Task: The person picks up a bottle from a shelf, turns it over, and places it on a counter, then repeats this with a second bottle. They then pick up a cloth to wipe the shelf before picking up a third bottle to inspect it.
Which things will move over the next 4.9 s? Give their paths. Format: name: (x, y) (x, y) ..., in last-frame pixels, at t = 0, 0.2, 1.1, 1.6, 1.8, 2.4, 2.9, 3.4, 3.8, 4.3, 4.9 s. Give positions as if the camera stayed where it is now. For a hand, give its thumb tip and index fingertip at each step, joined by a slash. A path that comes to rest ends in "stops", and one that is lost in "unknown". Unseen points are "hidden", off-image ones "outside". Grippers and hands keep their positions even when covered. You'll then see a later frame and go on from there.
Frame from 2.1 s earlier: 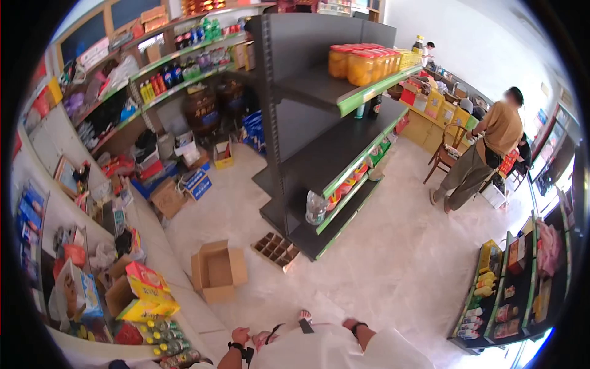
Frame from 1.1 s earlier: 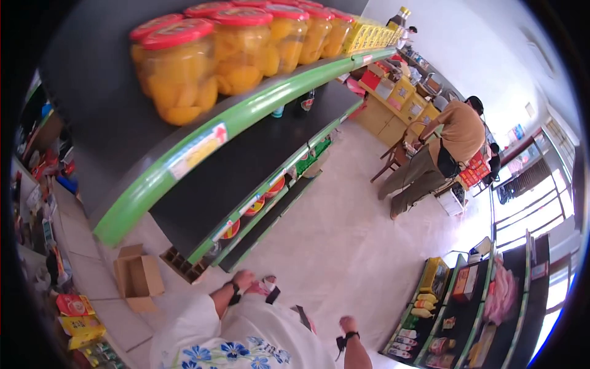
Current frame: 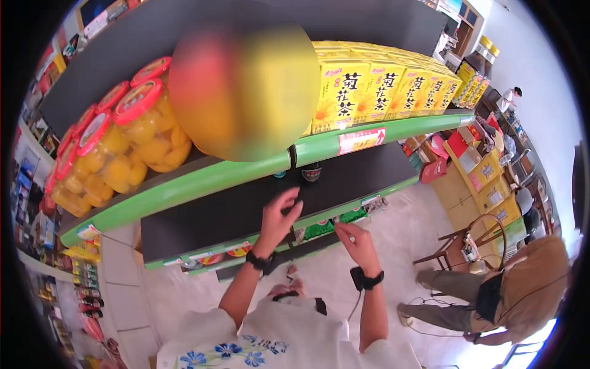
dark glass bottle: (312, 172) (313, 171) (322, 169) (353, 180) (352, 197) (304, 290) (246, 364) (177, 362) (133, 344) (106, 335) (91, 326)
left hand: (300, 205)/(297, 191) (315, 175)/(310, 161) (336, 169)/(315, 160) (368, 186)/(337, 177) (369, 200)/(337, 193) (325, 284)/(287, 289) (265, 359)/(231, 357) (188, 355)/(169, 355) (142, 338)/(132, 339) (110, 329)/(105, 331) (95, 323)/(90, 323)
right hand: (340, 232)/(339, 225) (336, 202)/(336, 190) (327, 158)/(324, 148) (357, 176)/(350, 160) (360, 190)/(352, 174) (306, 299)/(290, 291) outside (168, 368)/(155, 365) (125, 348)/(115, 345) (98, 335)/(93, 334) (86, 326)/(82, 324)

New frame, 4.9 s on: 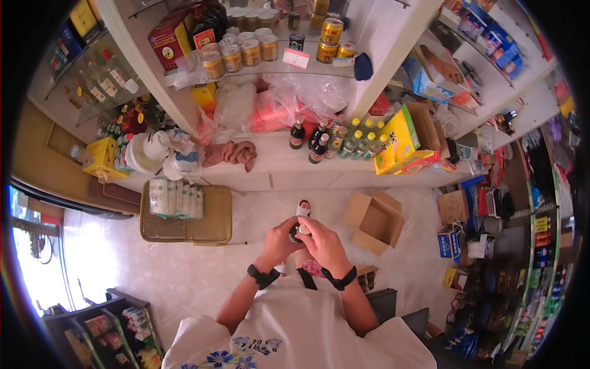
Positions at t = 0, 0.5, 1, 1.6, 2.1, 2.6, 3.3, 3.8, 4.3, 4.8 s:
dark glass bottle: (298, 232) (309, 154) (304, 147) (301, 144) (302, 141) (301, 138) (297, 147) (297, 147) hidden hidden
left hand: (305, 242)/(302, 219) (308, 168)/(305, 152) (300, 156)/(299, 144) (293, 159)/(290, 147) (294, 156)/(290, 144) (297, 151)/(293, 142) (295, 158)/(288, 153) (265, 186)/(263, 183) (293, 267)/(293, 265) (296, 302)/(297, 300)
right hand: (300, 237)/(303, 218) (308, 158)/(309, 151) (298, 151)/(299, 146) (297, 143)/(296, 139) (297, 140)/(296, 136) (297, 140)/(296, 136) (312, 157)/(318, 149) (270, 274)/(268, 274) (229, 301)/(227, 299) (226, 314)/(225, 311)

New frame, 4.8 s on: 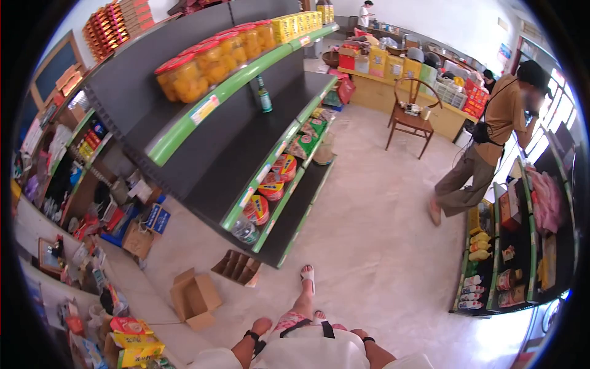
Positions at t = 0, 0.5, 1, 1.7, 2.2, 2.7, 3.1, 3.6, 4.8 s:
green bottle with teal label: (265, 97) (265, 97) (265, 97) (265, 97) hidden hidden hidden (295, 96) (330, 197)
left hand: (271, 325)/(271, 324) (288, 278)/(287, 280) (296, 217)/(296, 221) (302, 191)/(302, 195) (290, 100)/(288, 102) (268, 95)/(263, 95) (279, 85)/(273, 85) (295, 86)/(286, 89) (332, 184)/(329, 199)
right hand: (348, 336)/(349, 336) (363, 285)/(365, 286) (370, 241)/(372, 243) (359, 145)/(355, 146) (312, 92)/(311, 93) (276, 97)/(270, 94) (277, 94)/(271, 90) (291, 87)/(282, 86) (338, 182)/(330, 188)

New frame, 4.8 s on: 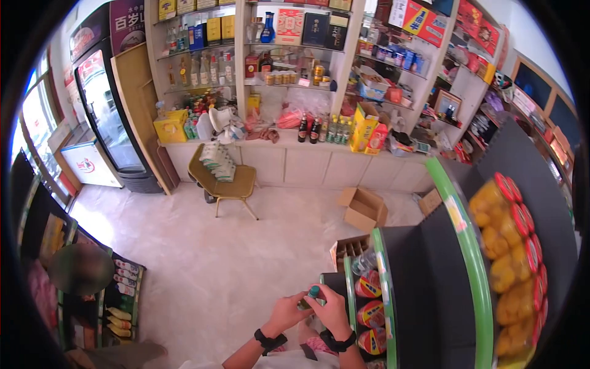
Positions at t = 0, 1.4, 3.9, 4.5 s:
green bottle with teal label: (309, 298) (291, 139) (292, 128) (292, 128)
left hand: (314, 309)/(309, 294) (290, 137)/(291, 135) (279, 134)/(281, 134) (289, 144)/(290, 146)
right hand: (308, 298)/(313, 286) (289, 131)/(290, 127) (318, 99)/(321, 98) (371, 83)/(373, 75)

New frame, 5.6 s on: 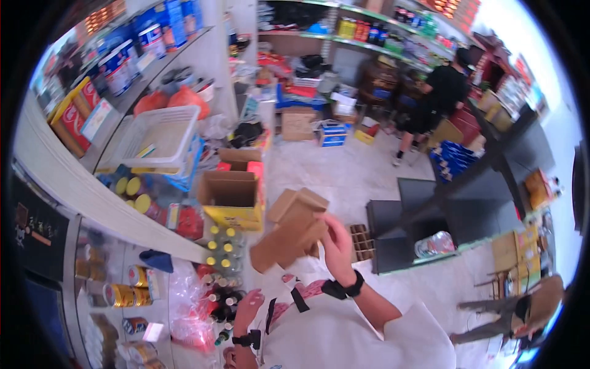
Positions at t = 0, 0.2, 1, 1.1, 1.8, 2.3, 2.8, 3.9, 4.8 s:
brown cloth: (289, 240) (326, 296) (401, 322) (413, 321) (460, 301) (485, 263) (470, 234) hidden (461, 228)
left hand: (262, 301)/(260, 291) (301, 298)/(305, 286) (397, 314)/(397, 301) (415, 318)/(416, 307) (462, 291)/(463, 283) (481, 262)/(483, 259) (470, 225)/(469, 217) (482, 225)/(478, 224) (453, 217)/(451, 213)
right hand: (320, 231)/(316, 218) (346, 289)/(341, 279) (416, 332)/(414, 328) (417, 337)/(414, 334) (458, 309)/(461, 303) (487, 270)/(487, 266) (471, 223)/(470, 215) (472, 234)/(471, 232) (474, 215)/(470, 212)

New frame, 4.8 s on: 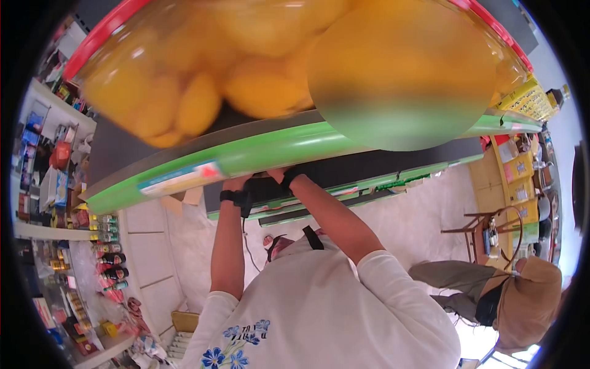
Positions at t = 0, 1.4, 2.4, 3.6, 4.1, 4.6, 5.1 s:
brown cloth: (260, 175) (256, 182) (406, 157) (404, 161) (461, 151) hidden hidden
left hand: (252, 157)/(251, 150) (233, 187)/(233, 173) (391, 147)/(392, 137) (385, 149)/(384, 142) (455, 137)/(453, 136) (470, 140)/(469, 141) (404, 147)/(400, 144)
right hand: (258, 152)/(258, 146) (239, 184)/(238, 167) (400, 148)/(397, 146) (392, 160)/(387, 152) (454, 147)/(450, 141) (474, 144)/(472, 141) (419, 148)/(415, 142)

